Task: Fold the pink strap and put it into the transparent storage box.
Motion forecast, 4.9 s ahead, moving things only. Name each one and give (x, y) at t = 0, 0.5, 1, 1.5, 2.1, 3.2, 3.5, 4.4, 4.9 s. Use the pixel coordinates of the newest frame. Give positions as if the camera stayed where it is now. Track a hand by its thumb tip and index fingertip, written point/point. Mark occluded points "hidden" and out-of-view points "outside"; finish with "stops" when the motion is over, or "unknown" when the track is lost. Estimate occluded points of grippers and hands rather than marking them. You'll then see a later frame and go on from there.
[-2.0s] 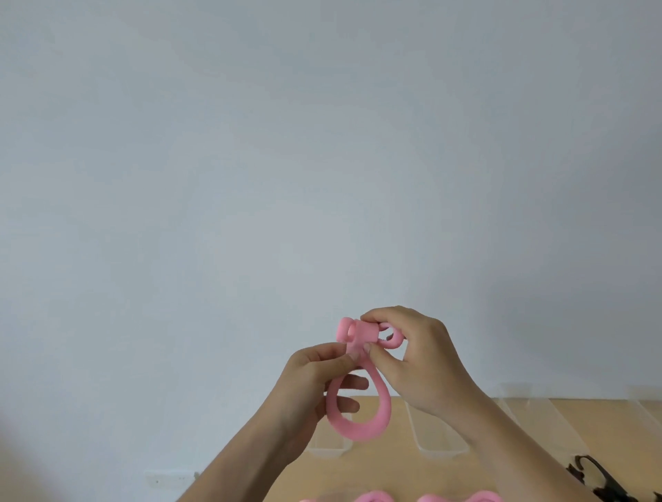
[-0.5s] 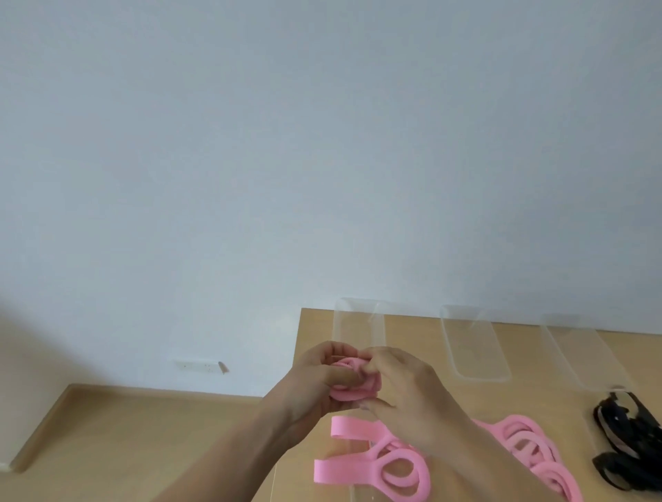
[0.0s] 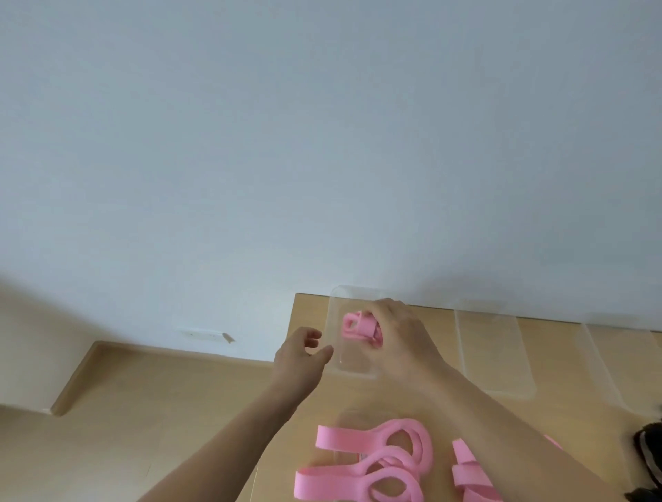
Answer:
pink strap with ring handles: (361, 328) (347, 315) (359, 312) stops
pink strap with ring handles: (357, 485) (357, 485) (357, 485) (360, 494) (379, 494) outside outside outside outside
left hand: (327, 345)/(323, 336) (330, 349)/(330, 345) (320, 385)/(320, 365) (322, 458)/(337, 444) (368, 467)/(374, 475) outside/(643, 482) outside/(642, 472) outside/(537, 436) (490, 486)/(486, 399)
right hand: (371, 345)/(366, 321) (366, 326)/(355, 314) (390, 371)/(396, 350) (411, 494)/(406, 448) (453, 471)/(433, 460) outside/(649, 495) unknown

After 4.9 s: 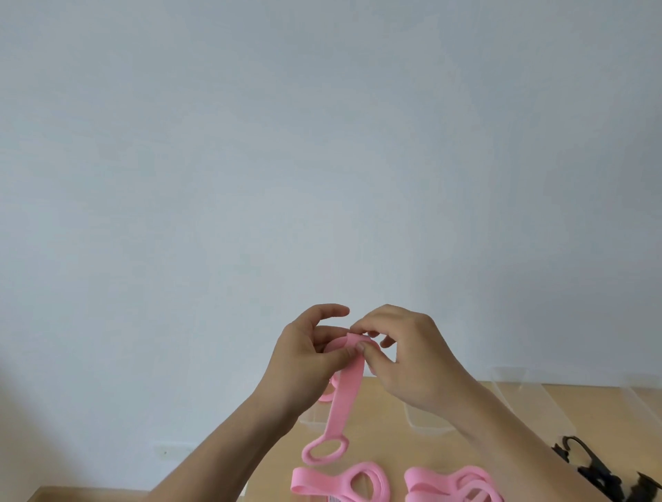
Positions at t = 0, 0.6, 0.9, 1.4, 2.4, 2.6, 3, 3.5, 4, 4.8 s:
pink strap with ring handles: (346, 388) (350, 380) (351, 396) (348, 381) (346, 392) (343, 392) (338, 391) (342, 386) (338, 381) (328, 383)
left hand: (353, 349)/(347, 314) (356, 356)/(362, 353) (352, 354)/(364, 358) (351, 349)/(363, 351) (347, 355)/(358, 366) (325, 343)/(349, 358) (319, 323)/(349, 353) (341, 355)/(352, 372) (341, 358)/(349, 357) (336, 349)/(344, 364)
right hand: (361, 341)/(348, 336) (368, 333)/(358, 331) (378, 330)/(369, 326) (366, 341)/(360, 337) (359, 344)/(354, 341) (361, 348)/(356, 342) (351, 356)/(343, 352) (361, 353)/(350, 341) (354, 354)/(345, 346) (350, 366)/(340, 354)

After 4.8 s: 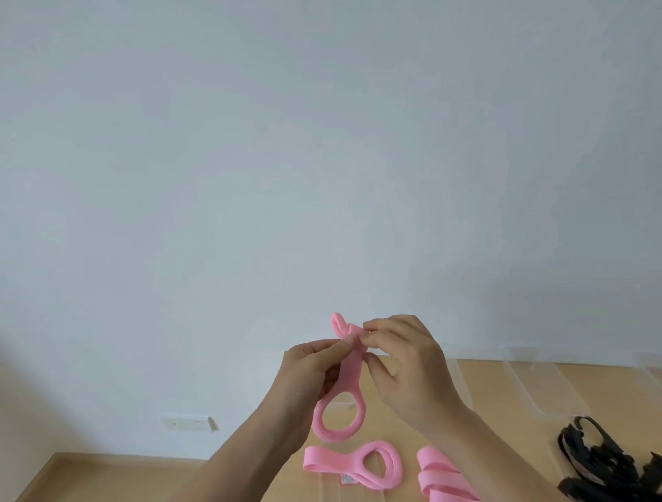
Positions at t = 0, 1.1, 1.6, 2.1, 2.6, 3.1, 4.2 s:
pink strap with ring handles: (349, 371) (333, 367) (325, 377) (310, 411) (304, 390) (334, 389) (334, 381)
left hand: (358, 336)/(364, 350) (322, 361)/(332, 342) (306, 350)/(334, 369) (292, 405)/(313, 394) (290, 376)/(305, 383) (314, 362)/(325, 373) (312, 387)/(308, 383)
right hand: (370, 352)/(360, 340) (331, 344)/(333, 340) (333, 374)/(323, 359) (311, 395)/(298, 375) (305, 390)/(304, 385) (334, 388)/(342, 372) (340, 381)/(335, 355)

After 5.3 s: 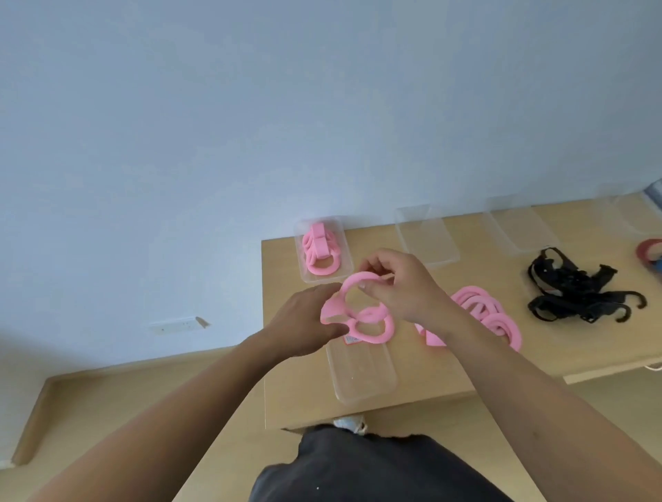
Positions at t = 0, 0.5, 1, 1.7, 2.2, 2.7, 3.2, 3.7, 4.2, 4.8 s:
pink strap with ring handles: (344, 308) (376, 267) (450, 252) (473, 249) (463, 230) (447, 246) (408, 266) (401, 242) (404, 276) (397, 262)
left hand: (344, 323)/(345, 293) (386, 231)/(391, 234) (447, 187)/(455, 209) (485, 161)/(498, 170) (477, 181)/(472, 175) (448, 189)/(451, 190) (419, 218)/(406, 183) (401, 223)/(388, 206) (401, 217)/(419, 222) (408, 190)/(418, 217)
right hand: (363, 284)/(356, 277) (448, 179)/(429, 165) (472, 182)/(454, 170) (490, 172)/(488, 150) (470, 182)/(475, 171) (444, 192)/(440, 198) (422, 199)/(413, 180) (419, 198)/(414, 192) (425, 201)/(418, 192) (421, 199)/(412, 195)

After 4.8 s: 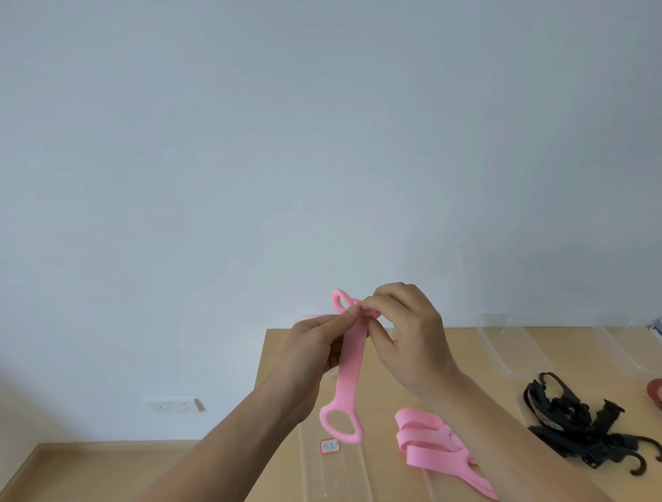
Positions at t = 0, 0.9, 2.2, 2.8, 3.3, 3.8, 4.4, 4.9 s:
pink strap with ring handles: (351, 362) (346, 366) (346, 372) (358, 359) (357, 375) (352, 375) (333, 371) (281, 394)
left hand: (358, 304)/(372, 326) (350, 323)/(362, 327) (339, 351)/(345, 320) (354, 350)/(368, 344) (356, 343)/(370, 346) (353, 369)/(354, 345) (317, 338)/(344, 353) (282, 360)/(304, 363)
right hand: (376, 311)/(366, 307) (361, 324)/(354, 324) (356, 339)/(346, 327) (372, 329)/(362, 321) (380, 354)/(364, 350) (367, 363)/(356, 348) (346, 362)/(338, 346) (298, 390)/(290, 389)

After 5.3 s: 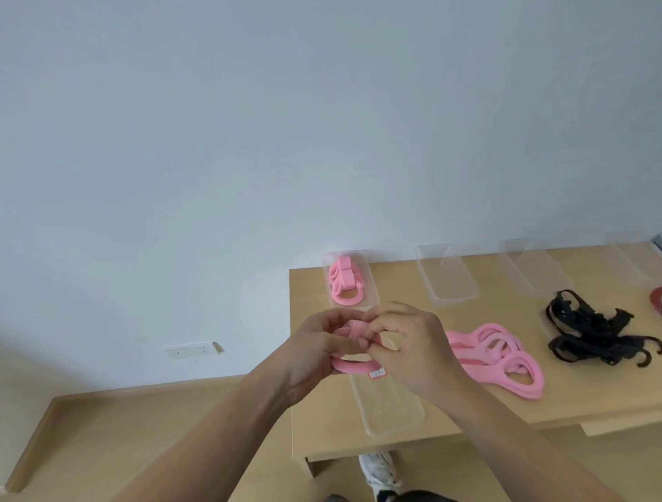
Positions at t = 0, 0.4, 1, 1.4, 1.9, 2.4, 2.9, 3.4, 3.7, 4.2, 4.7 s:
pink strap with ring handles: (355, 346) (353, 329) (355, 289) (344, 295) (353, 294) stops
pink strap with ring handles: (494, 375) (494, 375) (494, 375) (494, 375) (494, 375) (498, 370) (556, 357) outside outside (624, 257) (570, 277)
left hand: (366, 351)/(372, 329) (357, 334)/(363, 316) (329, 296)/(326, 299) (327, 300)/(327, 300) (352, 322)/(349, 313) (443, 381)/(442, 361) (532, 371)/(518, 331) (643, 276)/(633, 275) outside (594, 220)/(603, 215) (551, 235)/(550, 227)
right hand: (364, 341)/(363, 338) (358, 362)/(355, 325) (355, 298)/(352, 284) (349, 296)/(345, 290) (384, 332)/(382, 318) (522, 385)/(527, 381) (556, 341)/(565, 334) outside outside (634, 216)/(645, 195) (579, 232)/(577, 223)

